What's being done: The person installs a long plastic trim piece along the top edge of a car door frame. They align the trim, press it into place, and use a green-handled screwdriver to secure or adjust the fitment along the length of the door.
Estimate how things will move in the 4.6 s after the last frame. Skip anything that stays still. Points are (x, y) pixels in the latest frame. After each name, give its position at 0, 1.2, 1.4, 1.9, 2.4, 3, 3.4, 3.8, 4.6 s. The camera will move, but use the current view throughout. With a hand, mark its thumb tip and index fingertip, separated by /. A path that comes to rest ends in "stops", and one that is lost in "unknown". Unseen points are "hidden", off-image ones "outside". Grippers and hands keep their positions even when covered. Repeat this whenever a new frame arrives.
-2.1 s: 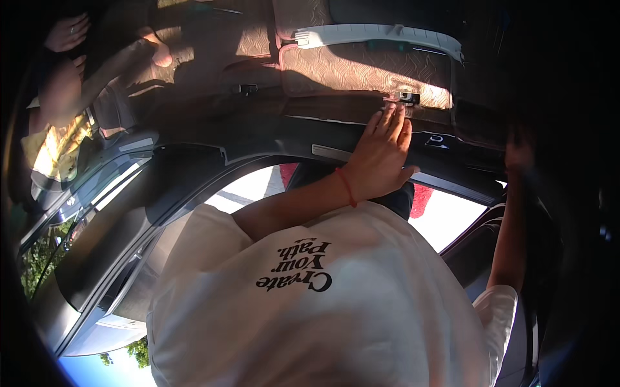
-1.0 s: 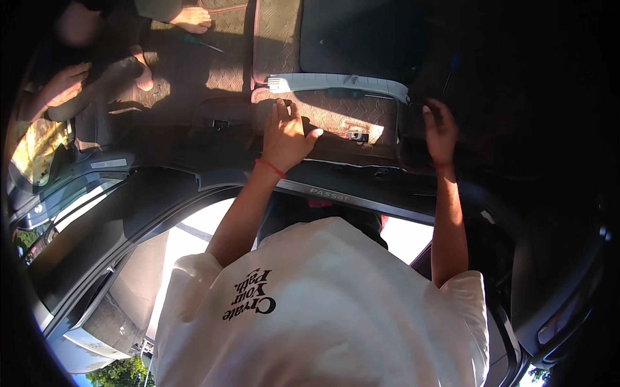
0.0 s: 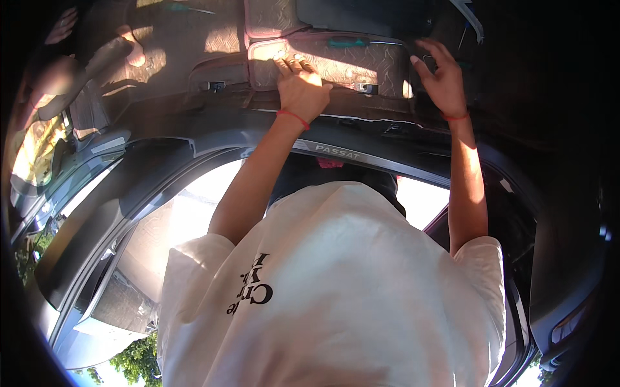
long dark PASSAT door sill trim: (337, 152) (364, 94) (363, 97) (353, 107) (346, 117) (351, 134) (361, 111) (349, 79) (380, 85)
left hand: (330, 84)/(302, 60) (340, 107)/(335, 80) (342, 111)/(334, 82) (179, 89)/(180, 73) (200, 151)/(195, 108) (214, 149)/(209, 118) (233, 128)/(237, 98) (226, 85)/(231, 80) (218, 82)/(226, 74)
right hand: (414, 59)/(420, 43) (421, 126)/(404, 86) (416, 126)/(405, 86) (413, 132)/(404, 92) (425, 130)/(416, 95) (413, 149)/(403, 118) (438, 131)/(421, 96) (428, 95)/(422, 73) (516, 124)/(517, 116)

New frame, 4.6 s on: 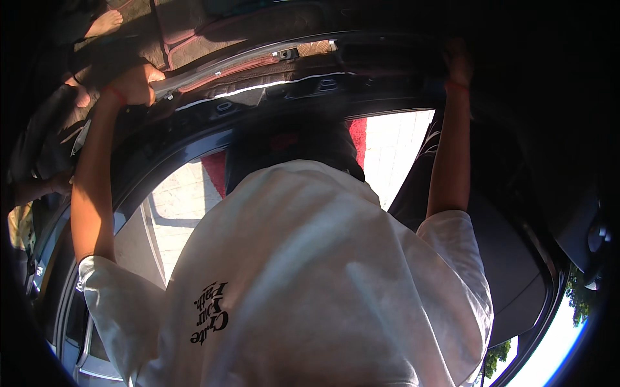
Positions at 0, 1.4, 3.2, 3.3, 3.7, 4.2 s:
long dark PASSAT door sill trim: (291, 45) (301, 69) (314, 56) (269, 59) (254, 70) (260, 76)
left hand: (146, 101)/(152, 92) (140, 125)/(136, 134) (148, 118)/(153, 104) (136, 142)/(135, 125) (146, 111)/(143, 100) (153, 120)/(149, 97)
right hand: (457, 42)/(456, 36) (449, 59)/(447, 51) (485, 67)/(475, 55) (397, 24)/(400, 9) (242, 86)/(249, 45) (248, 88)/(264, 50)

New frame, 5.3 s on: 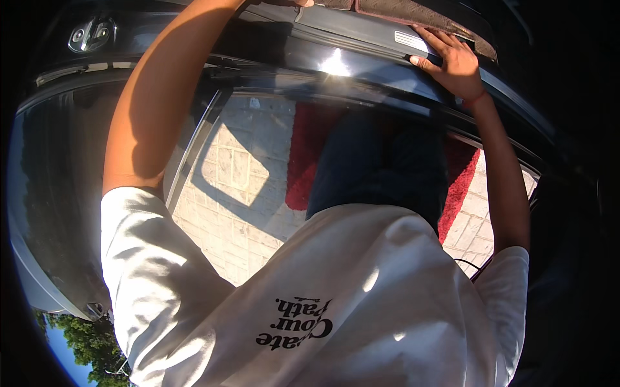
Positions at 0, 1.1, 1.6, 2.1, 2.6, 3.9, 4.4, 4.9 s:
long dark PASSAT door sill trim: (450, 54) (455, 45) (449, 34) (445, 52) (448, 56) (454, 38) (446, 46) (455, 46)
left hand: outside outside outside (310, 5)/outside (390, 55)/(367, 21) (439, 29)/(426, 19) (433, 38)/(412, 29) (429, 15)/(414, 17)
right hand: (414, 62)/(419, 27) (424, 56)/(421, 27) (422, 47)/(414, 22) (417, 57)/(420, 26) (410, 58)/(413, 27) (425, 56)/(416, 35) (420, 64)/(417, 37) (436, 61)/(430, 25)

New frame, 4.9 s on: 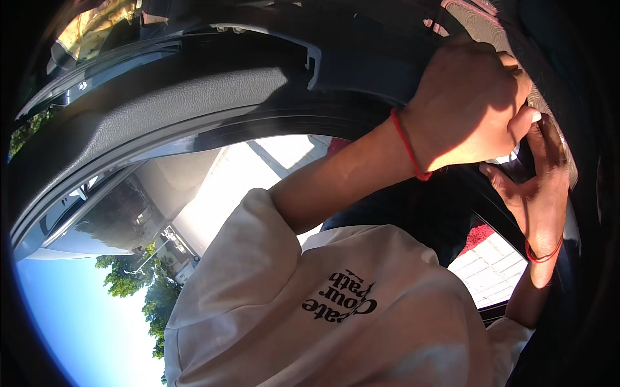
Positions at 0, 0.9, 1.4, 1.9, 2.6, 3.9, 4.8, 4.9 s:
long dark PASSAT door sill trim: (528, 179) (527, 166) (534, 190) (502, 173) hidden hidden hidden hidden
left hand: (525, 118)/(504, 102) (503, 95)/(477, 79) (312, 101)/(320, 46) (296, 93)/(310, 34) (303, 89)/(311, 31) (331, 94)/(327, 30) (330, 97)/(332, 39) (331, 97)/(335, 42)
right hand: (500, 164)/(521, 114) (495, 131)/(510, 96) (515, 124)/(521, 95) (501, 131)/(508, 111) (505, 96)/(522, 81) (500, 79)/(512, 68) (473, 100)/(502, 95) (472, 97)/(503, 94)

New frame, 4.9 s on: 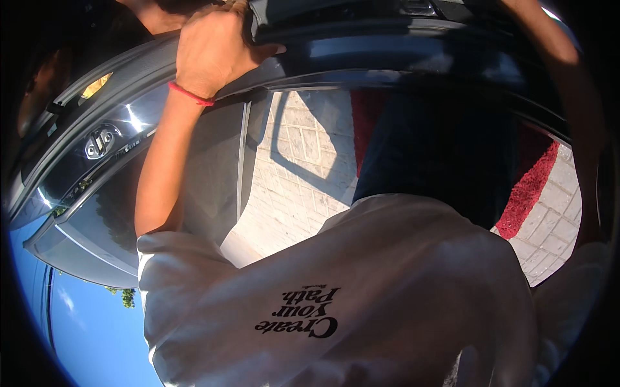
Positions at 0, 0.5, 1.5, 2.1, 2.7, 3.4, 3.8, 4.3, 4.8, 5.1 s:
long dark PASSAT door sill trim: hidden (526, 3) (542, 25) (542, 21) (514, 4) outside (516, 8) (502, 0) (499, 4) (488, 5)
left hand: (279, 41)/(256, 1) (267, 51)/(242, 23) (273, 40)/(248, 23) (277, 44)/(254, 12) (305, 40)/outside outside outside (423, 39)/outside (414, 22)/outside (411, 27)/outside
right hand: outside outside outside outside outside outside (495, 22)/outside outside (280, 4)/outside (287, 11)/outside

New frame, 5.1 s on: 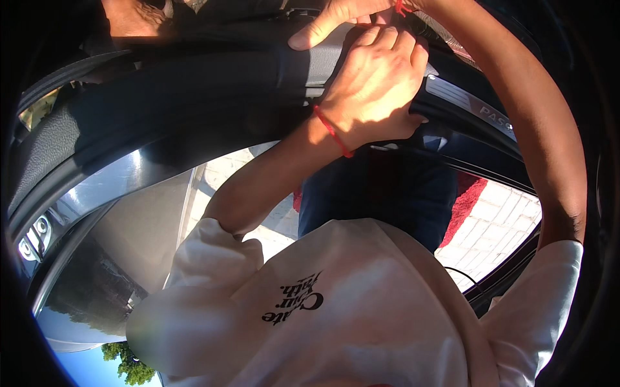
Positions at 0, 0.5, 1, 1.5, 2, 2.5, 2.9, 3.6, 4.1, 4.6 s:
long dark PASSAT door sill trim: (504, 120) (495, 113) (504, 109) (513, 107) (521, 97) (531, 18) (508, 45) (485, 73) (509, 86) (500, 61)
left hand: (412, 98)/(410, 60) (407, 114)/(415, 43) (438, 98)/(411, 52) (444, 91)/(407, 49) (472, 79)/(419, 49) (479, 4)/outside (454, 82)/(439, 40) (442, 97)/(442, 58) (423, 90)/(439, 60) (425, 91)/(441, 58)
right hand: (303, 51)/(334, 21) (292, 55)/(355, 28) (397, 13)/(404, 18) (451, 85)/(473, 74) (452, 71)/(478, 67) (461, 2)/(469, 3) (463, 38)/(459, 30) (419, 34)/(450, 54) (415, 34)/(449, 54) outside

